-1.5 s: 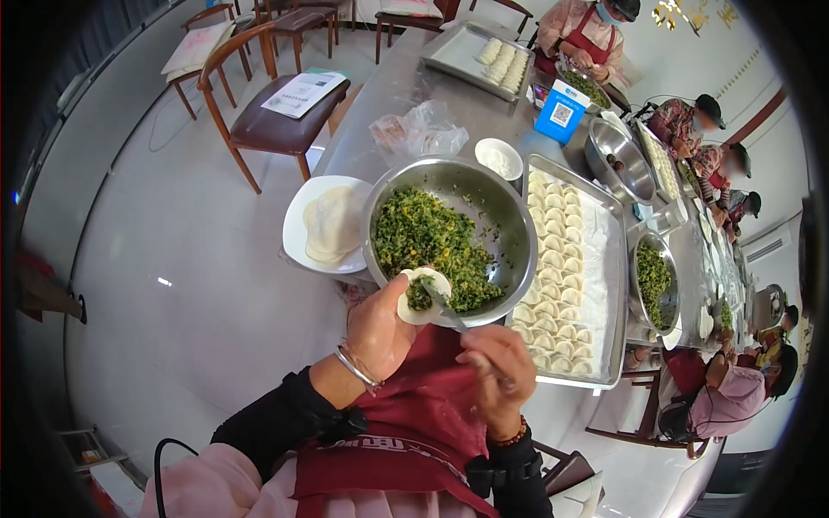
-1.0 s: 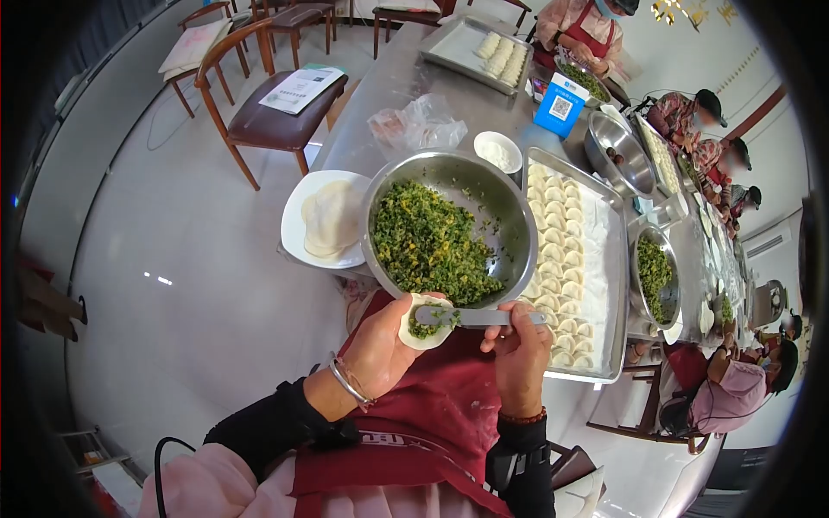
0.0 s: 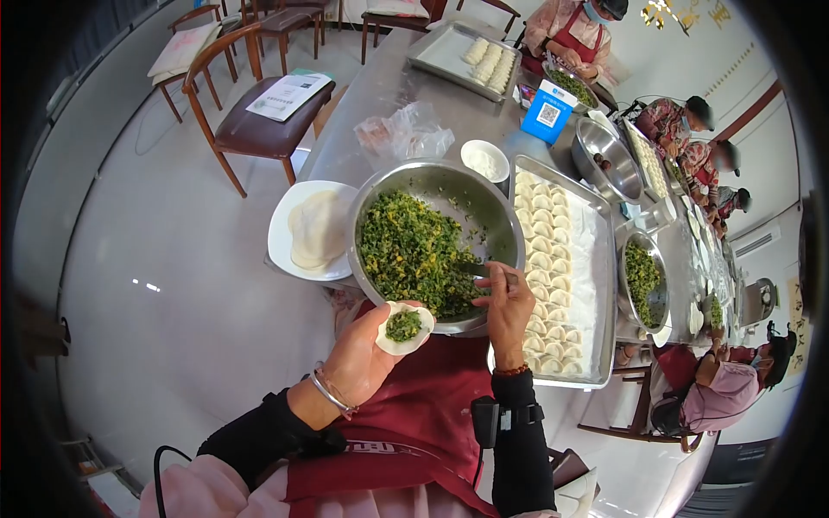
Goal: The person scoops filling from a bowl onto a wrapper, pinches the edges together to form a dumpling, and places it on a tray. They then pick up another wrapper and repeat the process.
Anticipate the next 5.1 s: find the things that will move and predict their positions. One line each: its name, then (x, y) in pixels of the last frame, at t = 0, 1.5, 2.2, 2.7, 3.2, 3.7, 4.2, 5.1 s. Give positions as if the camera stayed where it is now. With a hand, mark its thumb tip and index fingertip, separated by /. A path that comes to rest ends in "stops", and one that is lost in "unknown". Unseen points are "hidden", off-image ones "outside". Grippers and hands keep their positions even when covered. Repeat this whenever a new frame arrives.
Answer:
flat metal filling spatula: (484, 271) (501, 301) (447, 329) (485, 319) (485, 326) (476, 340) (465, 337) (494, 311)
white dumpling wrapper: (404, 328) (399, 310) (401, 310) (412, 318) (416, 336) (415, 343) (417, 344) (417, 336)
left hand: (387, 305)/(416, 306) (381, 290)/(408, 284) (382, 289)/(410, 283) (391, 294)/(422, 290) (400, 310)/(433, 309) (399, 317)/(432, 321) (399, 319)/(431, 319) (397, 311)/(430, 309)
right hand: (498, 268)/(490, 264) (534, 305)/(516, 295) (481, 359)/(474, 343) (515, 340)/(501, 329) (540, 318)/(519, 317) (523, 324)/(501, 328) (505, 323)/(488, 326) (531, 322)/(516, 313)

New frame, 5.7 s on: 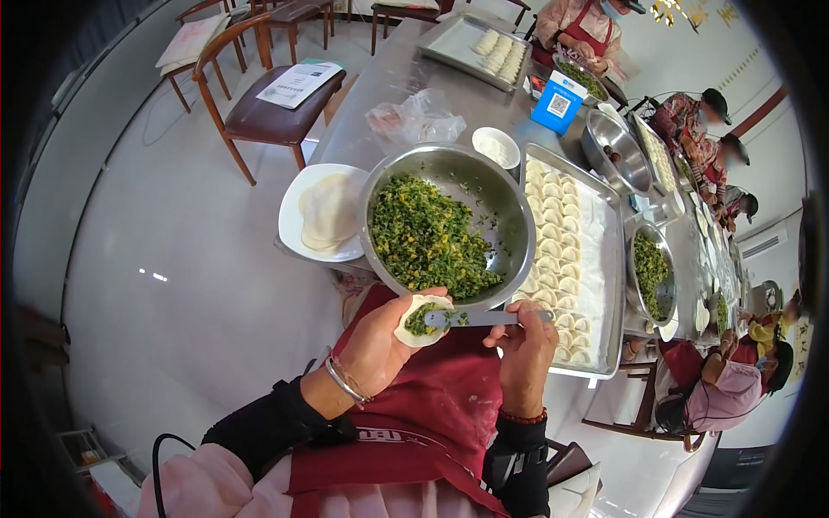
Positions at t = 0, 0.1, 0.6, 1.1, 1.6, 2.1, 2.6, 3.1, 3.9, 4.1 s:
flat metal filling spatula: (484, 317) (485, 318) (487, 321) (508, 302) (479, 300) stops
white dumpling wrapper: (424, 320) (424, 323) (425, 327) (424, 326) (425, 328) (428, 341) (431, 353) (439, 357) (448, 363) (450, 368)
left hand: (408, 295)/(441, 294) (410, 298)/(442, 297) (411, 304)/(444, 303) (408, 301)/(441, 301) (413, 306)/(441, 303) (415, 319)/(445, 317) (450, 366)/(449, 335) (450, 362)/(458, 341) (460, 378)/(468, 343) (464, 383)/(474, 349)
right hand: (531, 305)/(515, 309) (530, 306)/(515, 309) (533, 303)/(516, 308) (556, 296)/(539, 298) (467, 315)/(474, 297) (439, 351)/(441, 344) (451, 350)/(457, 346) (452, 370)/(464, 339) (464, 369)/(478, 362) (466, 371)/(483, 362)

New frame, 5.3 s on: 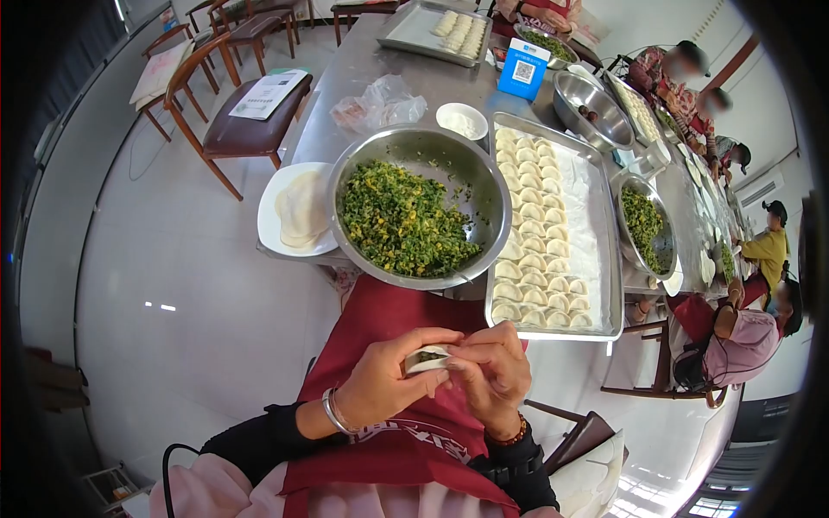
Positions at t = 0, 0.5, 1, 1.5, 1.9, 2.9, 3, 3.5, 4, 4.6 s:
left hand: (443, 377)/(453, 334) (441, 376)/(454, 332) (439, 375)/(450, 333) (441, 387)/(451, 341) (434, 379)/(444, 335) (426, 374)/(444, 326) (425, 374)/(439, 327) (430, 371)/(441, 327) (430, 368)/(445, 328) (423, 369)/(447, 337)
right hand: (443, 360)/(453, 350) (442, 359)/(462, 346) (441, 366)/(459, 352) (435, 374)/(446, 362) (433, 371)/(455, 358) (426, 366)/(439, 350) (424, 372)/(430, 356) (429, 359)/(440, 348) (427, 364)/(432, 352) (425, 363)/(437, 356)

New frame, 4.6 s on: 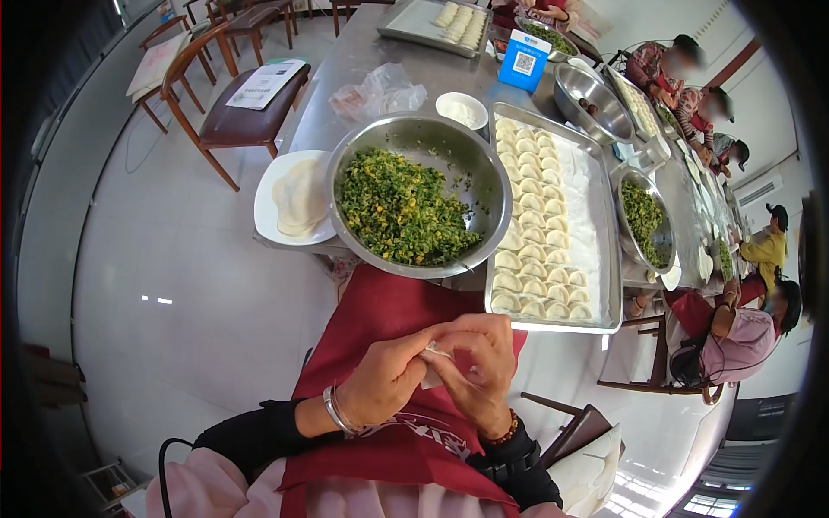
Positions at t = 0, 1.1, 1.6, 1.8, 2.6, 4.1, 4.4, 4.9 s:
left hand: (423, 359)/(448, 326) (435, 366)/(444, 340) (434, 362)/(439, 335) (436, 359)/(436, 335) (437, 361)/(443, 339) (427, 343)/(452, 334) stops
right hand: (426, 353)/(438, 345) (428, 355)/(428, 345) (420, 360)/(418, 341) (427, 355)/(426, 337) (425, 356)/(423, 328) (443, 339)/(442, 321) (437, 345)/(438, 322) (442, 351)/(442, 325)

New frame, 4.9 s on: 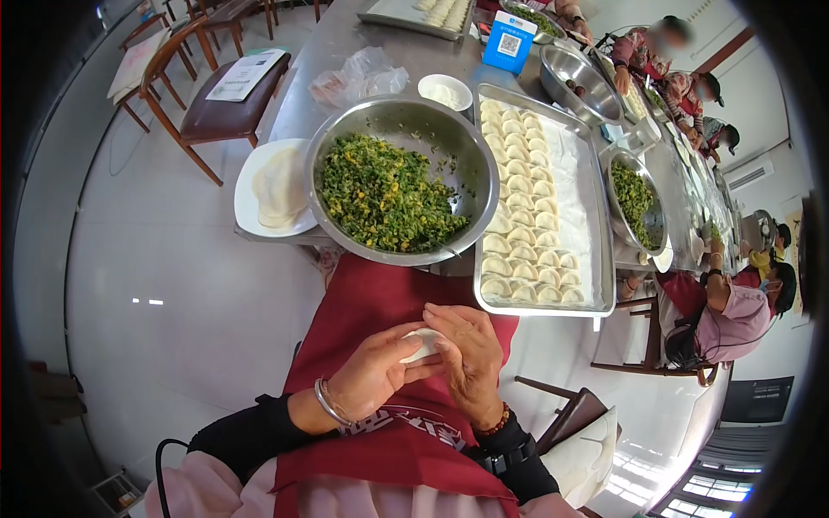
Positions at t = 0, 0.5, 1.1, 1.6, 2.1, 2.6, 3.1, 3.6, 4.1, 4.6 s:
white dumpling wrapper: (422, 344) (420, 354) (430, 352) (439, 352) (470, 370) (581, 287) (577, 244) (571, 243) stops
left hand: (418, 337)/(443, 327) (434, 364)/(442, 342) (431, 364)/(436, 340) (436, 364)/(445, 346) (457, 361)/(461, 356) (478, 355)/(485, 340) (474, 347)/(483, 336) (466, 340)/(475, 328) (340, 258)/(356, 255) (262, 182)/(261, 177)
right hand: (431, 341)/(430, 314) (424, 349)/(422, 339) (422, 355)/(424, 329) (432, 358)/(433, 342) (455, 359)/(451, 328) (577, 271)/(576, 261) (571, 244)/(568, 230) (570, 244)/(563, 232) (581, 245)/(582, 232) (579, 296)/(578, 283)

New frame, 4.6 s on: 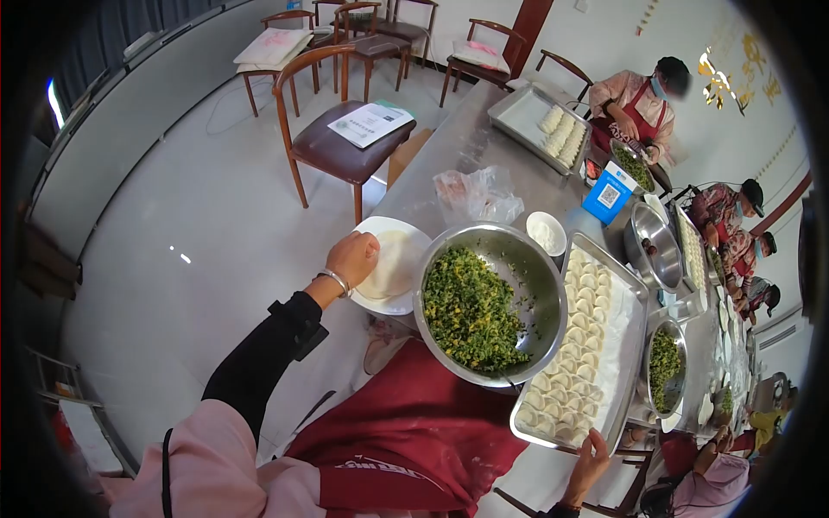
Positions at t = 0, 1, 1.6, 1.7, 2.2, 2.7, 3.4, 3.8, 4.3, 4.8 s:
flat metal filling spatula: (506, 377) (503, 360) (535, 340) (529, 336) (537, 338) (543, 351) (500, 375) (525, 328) (535, 341) (547, 356)
white dumpling wrapper: (385, 264) (383, 263) (361, 255) (359, 258) (413, 322) (452, 343) (454, 346) (450, 347) (447, 350) (456, 350)
left hand: (372, 253)/(372, 247) (372, 255)/(369, 252) (344, 244)/(351, 235) (337, 242)/(349, 233) (394, 298)/(421, 296) (442, 323)/(461, 322) (441, 327)/(462, 323) (442, 327)/(460, 324) (440, 332)/(457, 327) (448, 330)/(466, 326)
right hand: (589, 440)/(592, 430) (505, 363)/(504, 355) (555, 337)/(549, 337) (542, 331)/(534, 331) (562, 337)/(547, 333) (570, 354)/(554, 346) (505, 397)/(513, 379) (542, 327)/(535, 325) (561, 345)/(546, 340) (576, 364)/(559, 353)

